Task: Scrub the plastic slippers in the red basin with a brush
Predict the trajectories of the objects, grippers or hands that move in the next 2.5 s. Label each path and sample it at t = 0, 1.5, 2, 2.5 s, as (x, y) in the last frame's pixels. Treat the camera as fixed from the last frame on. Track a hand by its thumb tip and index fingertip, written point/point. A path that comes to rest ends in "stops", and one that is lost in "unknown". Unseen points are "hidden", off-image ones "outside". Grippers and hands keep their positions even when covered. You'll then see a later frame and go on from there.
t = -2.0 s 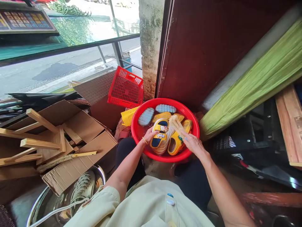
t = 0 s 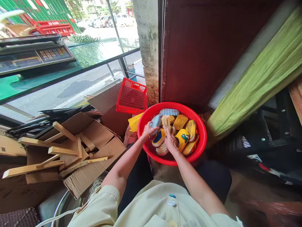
wooden scrub brush: (166, 124) (165, 128) (159, 137) (171, 126)
right hand: (168, 137)/(169, 128) (168, 142)/(167, 134) (165, 149)/(162, 140) (174, 137)/(172, 129)

